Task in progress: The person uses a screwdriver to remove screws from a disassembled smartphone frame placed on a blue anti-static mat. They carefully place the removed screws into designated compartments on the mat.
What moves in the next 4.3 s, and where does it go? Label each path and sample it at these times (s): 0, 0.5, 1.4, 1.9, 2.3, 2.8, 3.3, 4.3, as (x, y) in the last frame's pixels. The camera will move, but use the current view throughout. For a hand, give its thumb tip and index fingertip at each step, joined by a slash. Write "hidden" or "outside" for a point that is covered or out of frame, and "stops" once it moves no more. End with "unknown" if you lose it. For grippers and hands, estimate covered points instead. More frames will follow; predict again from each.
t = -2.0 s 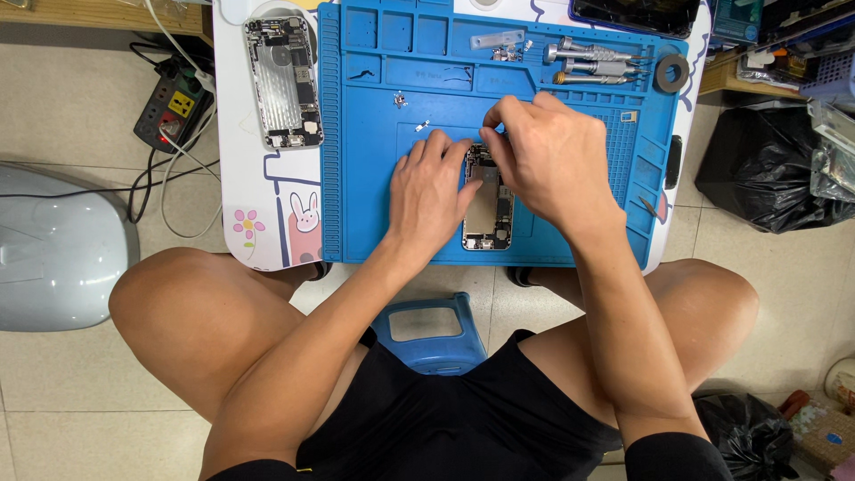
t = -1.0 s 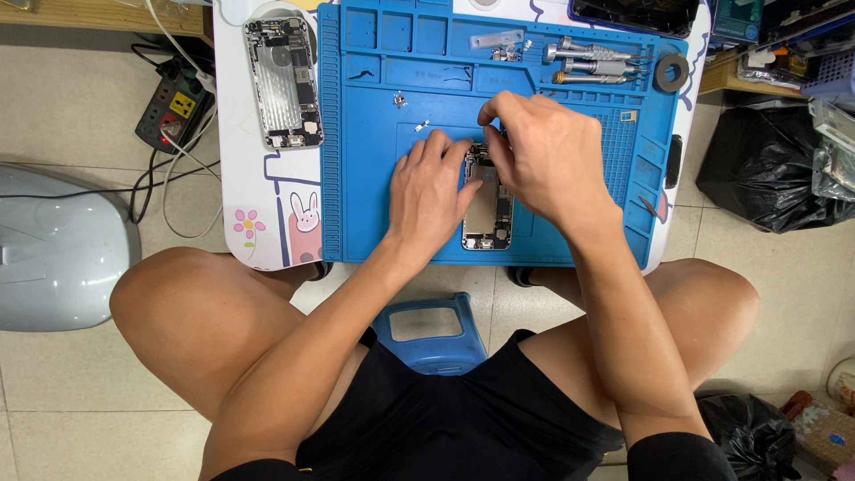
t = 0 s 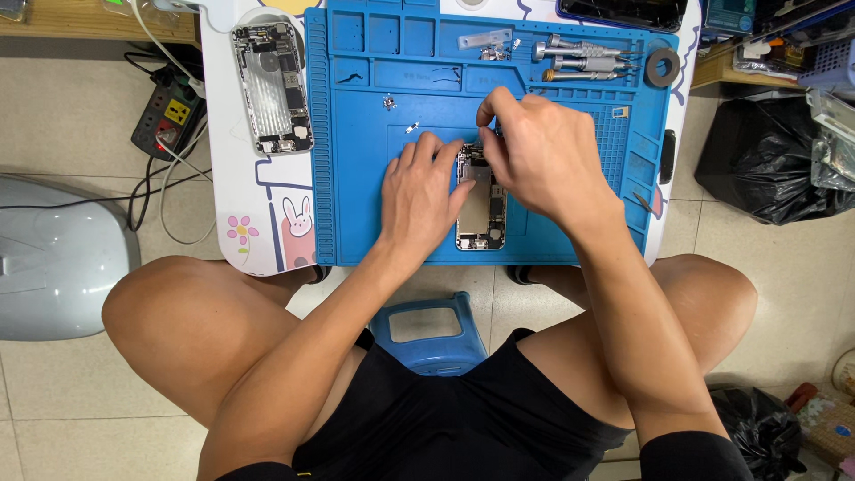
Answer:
blue precision screwdriver: (497, 132) (495, 133) (490, 133) (492, 142) (553, 148) (554, 148) (559, 143) (551, 152)
left hand: (470, 183)/(459, 143) (466, 187)/(457, 151) (467, 189)/(458, 148) (467, 188)/(458, 146) (467, 191)/(462, 145) (475, 191)/(465, 155) (455, 151)/(446, 129) (392, 115)/(391, 110)
right hand: (488, 131)/(493, 120) (478, 131)/(481, 128) (481, 134)/(483, 131) (487, 136)/(495, 142) (538, 131)/(540, 136) (550, 131)/(552, 140) (555, 129)/(556, 135) (544, 135)/(544, 138)

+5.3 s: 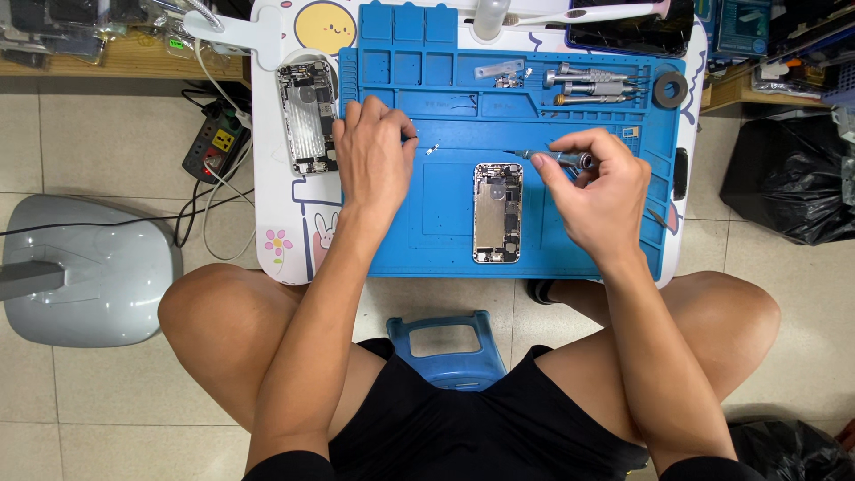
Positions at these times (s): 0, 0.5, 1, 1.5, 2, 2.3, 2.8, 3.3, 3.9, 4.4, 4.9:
blue precision screwdriver: (558, 158) (590, 139) (511, 176) (509, 171) (502, 174) (499, 177) (500, 178) (507, 168) stops
left hand: (409, 143)/(408, 137) (462, 155)/(459, 146) (486, 173)/(492, 159) (458, 169)/(471, 147) (464, 187)/(468, 173) (463, 191)/(473, 181) stops
right hand: (539, 151)/(552, 148) (591, 125)/(566, 139) (494, 173)/(496, 169) (496, 173)/(494, 167) (490, 178)/(487, 169) (490, 178)/(487, 168) (491, 181)/(487, 169) (493, 167)/(490, 161) stops

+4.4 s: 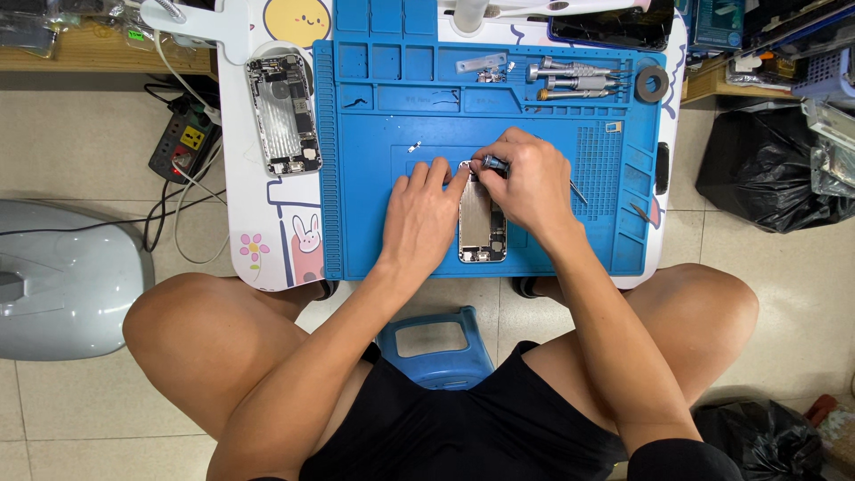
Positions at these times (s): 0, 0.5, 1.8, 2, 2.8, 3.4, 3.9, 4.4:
blue precision screwdriver: (493, 163) (494, 162) (495, 168) (495, 168) (496, 168) (522, 155) (565, 164) (559, 168)
left hand: (448, 196)/(463, 174) (446, 192)/(461, 176) (466, 205)/(466, 187) (465, 206)/(465, 186) (465, 206)/(465, 181) (419, 147)/(421, 145) (388, 129)/(384, 118) (386, 127)/(383, 122)
right hand: (482, 165)/(478, 160) (486, 164)/(477, 160) (484, 174)/(480, 169) (485, 174)/(480, 169) (490, 173)/(480, 167) (500, 148)/(489, 149) (541, 139)/(525, 143) (531, 148)/(520, 154)

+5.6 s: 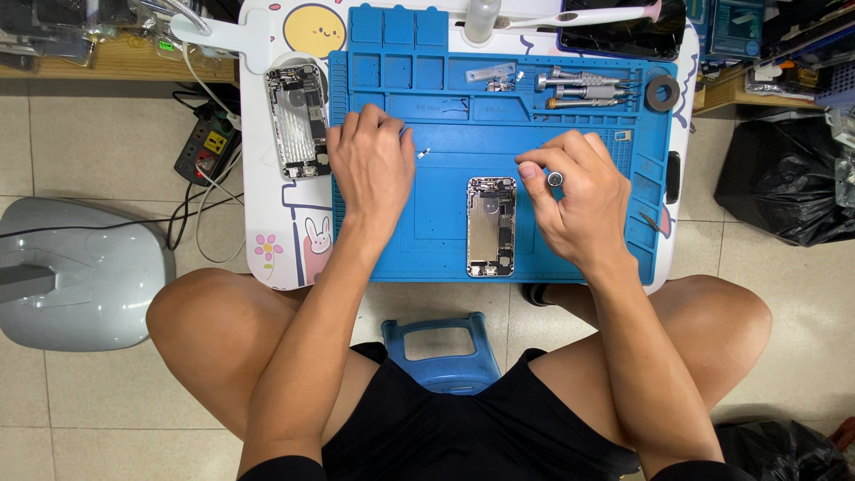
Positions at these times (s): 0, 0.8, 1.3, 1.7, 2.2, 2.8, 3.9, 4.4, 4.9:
blue precision screwdriver: (553, 180) (540, 184) (536, 186) (533, 186) (532, 187) (532, 191) (553, 185) (597, 169) (568, 185)
left hand: (407, 133)/(400, 133) (419, 134)/(411, 131) (430, 141)/(424, 141) (447, 152)/(443, 152) (437, 144)/(440, 147) (442, 144)/(443, 150) (452, 147)/(446, 153) (486, 163)/(499, 170) (486, 167)/(499, 172)
right hand: (524, 159)/(520, 166) (511, 167)/(512, 175) (508, 171)/(510, 178) (508, 170)/(509, 177) (506, 175)/(508, 179) (509, 174)/(509, 180) (524, 172)/(520, 176) (559, 161)/(564, 156) (535, 175)/(541, 173)

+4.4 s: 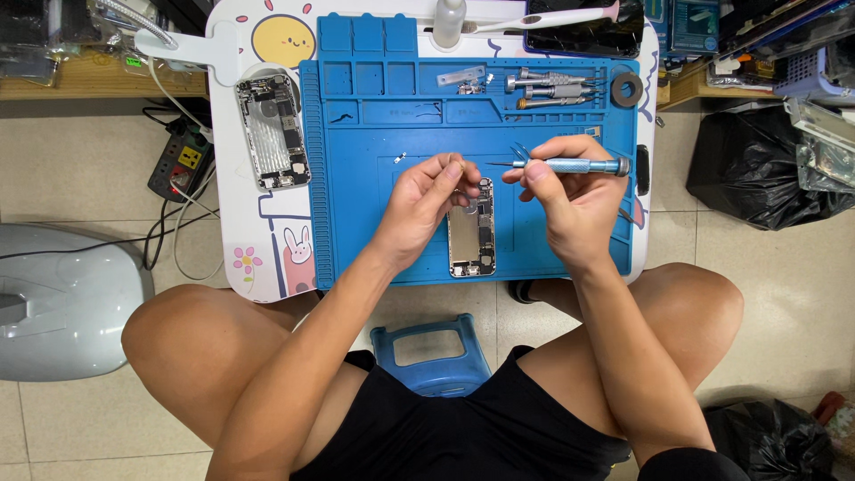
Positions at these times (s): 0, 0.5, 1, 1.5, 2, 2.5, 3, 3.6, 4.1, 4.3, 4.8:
blue precision screwdriver: (564, 166) (537, 183) (533, 184) (529, 183) (528, 183) (528, 178) (535, 178) (546, 181) stops
left hand: (458, 166)/(472, 172) (459, 170)/(472, 174) (461, 174)/(472, 175) (459, 172)/(471, 174) (465, 175)/(478, 170) (459, 171)/(482, 173) (467, 175)/(478, 169) (478, 180)/(489, 171) stops
right hand: (527, 160)/(532, 155) (505, 175)/(511, 173) (500, 176)/(505, 175) (497, 174)/(501, 176) (497, 174)/(501, 176) (499, 167)/(500, 169) (500, 168)/(503, 168) (513, 169)/(515, 173) stops

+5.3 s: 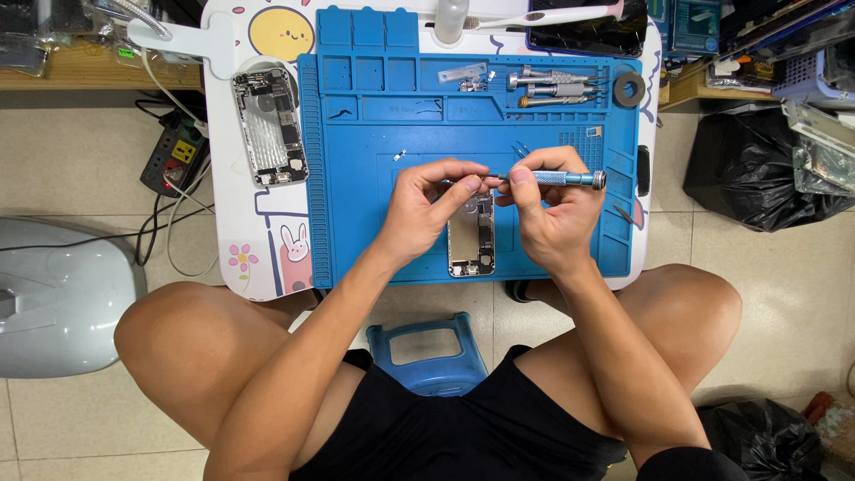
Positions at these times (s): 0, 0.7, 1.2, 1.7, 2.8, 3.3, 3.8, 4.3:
blue precision screwdriver: (550, 178) (562, 167) (555, 156) (494, 164) (480, 168) stops
left hand: (486, 180)/(494, 170) (468, 171)/(476, 168) (462, 178)/(470, 175) (469, 233)/(453, 195) (468, 242)/(451, 189) stops
right hand: (517, 165)/(515, 172) (538, 153)/(531, 163) (535, 145)/(528, 154) (474, 160)/(477, 168) (457, 165)/(464, 169) stops

